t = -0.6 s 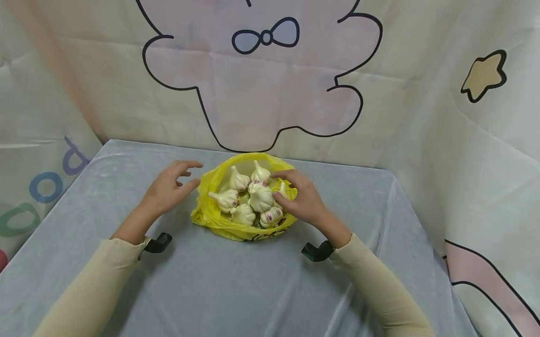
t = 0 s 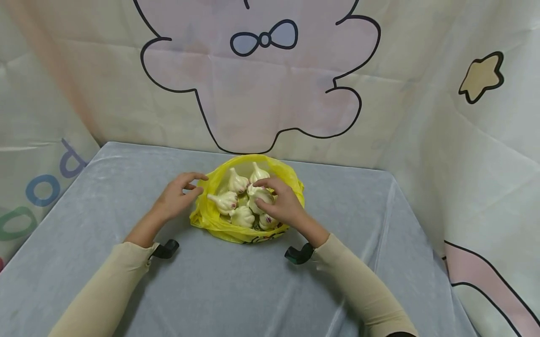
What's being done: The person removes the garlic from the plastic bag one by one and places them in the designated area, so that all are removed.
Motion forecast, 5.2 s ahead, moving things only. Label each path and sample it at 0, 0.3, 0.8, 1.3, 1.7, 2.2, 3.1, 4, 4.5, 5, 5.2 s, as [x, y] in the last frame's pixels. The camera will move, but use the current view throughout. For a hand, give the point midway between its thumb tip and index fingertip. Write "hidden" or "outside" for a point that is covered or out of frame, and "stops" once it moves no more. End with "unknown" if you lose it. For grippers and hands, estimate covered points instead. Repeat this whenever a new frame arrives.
white garlic bulb: [260, 199] [260, 200] [267, 195] [282, 185] [302, 180] [316, 183] [315, 192] stops
right hand: [257, 194] [257, 196] [264, 188] [284, 175] [307, 168] [322, 172] [321, 182] [322, 177] [311, 178] [290, 185] [286, 188]

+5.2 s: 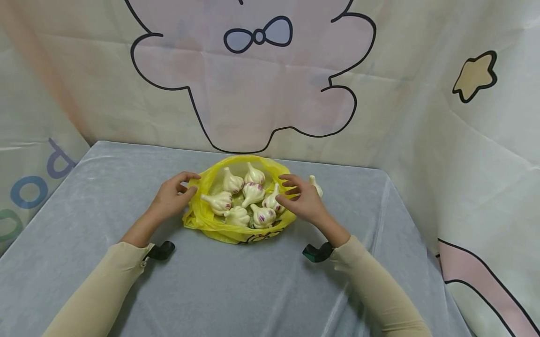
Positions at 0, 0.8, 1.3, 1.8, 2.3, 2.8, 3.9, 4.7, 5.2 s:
white garlic bulb: [272, 200] [273, 200] [274, 200] [278, 194] [301, 182] [329, 184] [333, 192] stops
right hand: [281, 188] [275, 195] [275, 197] [281, 189] [302, 179] [331, 180] [334, 191] [335, 188] [321, 185]

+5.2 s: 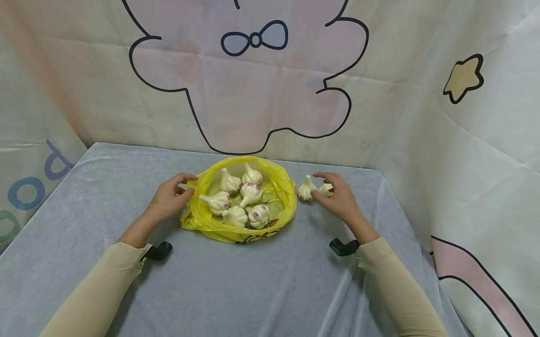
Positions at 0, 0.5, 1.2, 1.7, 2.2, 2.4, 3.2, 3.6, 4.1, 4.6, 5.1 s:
white garlic bulb: [259, 215] [259, 215] [257, 215] [259, 214] [260, 211] [265, 207] [302, 195] [304, 198] [304, 205] stops
right hand: [317, 184] [286, 189] [258, 209] [255, 213] [259, 210] [265, 208] [306, 196] [309, 201] [307, 206] [309, 208] [311, 208]

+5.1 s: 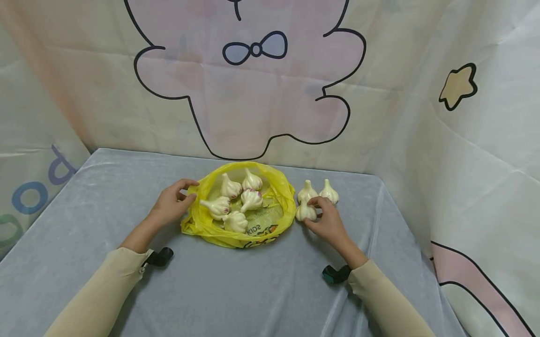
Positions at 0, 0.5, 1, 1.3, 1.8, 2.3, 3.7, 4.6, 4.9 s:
white garlic bulb: [251, 199] [251, 199] [251, 199] [251, 199] [251, 199] [251, 200] [260, 198] [285, 190] [295, 188]
right hand: [311, 212] [309, 200] [283, 197] [266, 201] [252, 202] [248, 204] [255, 198] [286, 184] [298, 182]

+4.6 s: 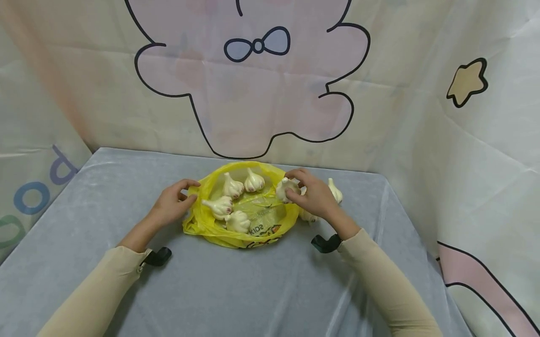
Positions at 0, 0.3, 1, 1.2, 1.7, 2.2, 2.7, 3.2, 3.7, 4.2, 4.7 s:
white garlic bulb: [288, 190] [298, 187] [317, 189] [325, 191] [332, 202] [332, 209] [327, 208] [327, 205] [332, 204] stops
right hand: [289, 184] [301, 181] [325, 184] [333, 185] [339, 198] [338, 205] [332, 203] [332, 201] [327, 197] [317, 194] [301, 194]

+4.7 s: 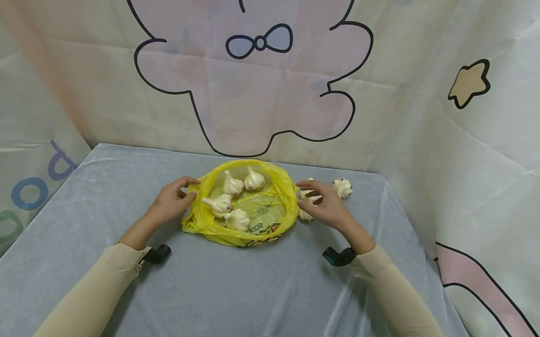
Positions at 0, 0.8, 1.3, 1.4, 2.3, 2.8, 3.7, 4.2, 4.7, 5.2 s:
white garlic bulb: [237, 220] [237, 220] [237, 220] [237, 220] [238, 219] [239, 219] [255, 211] [278, 204] [300, 210] [304, 221]
right hand: [301, 194] [267, 203] [249, 212] [248, 213] [233, 219] [232, 219] [254, 204] [281, 198] [303, 201] [306, 213]

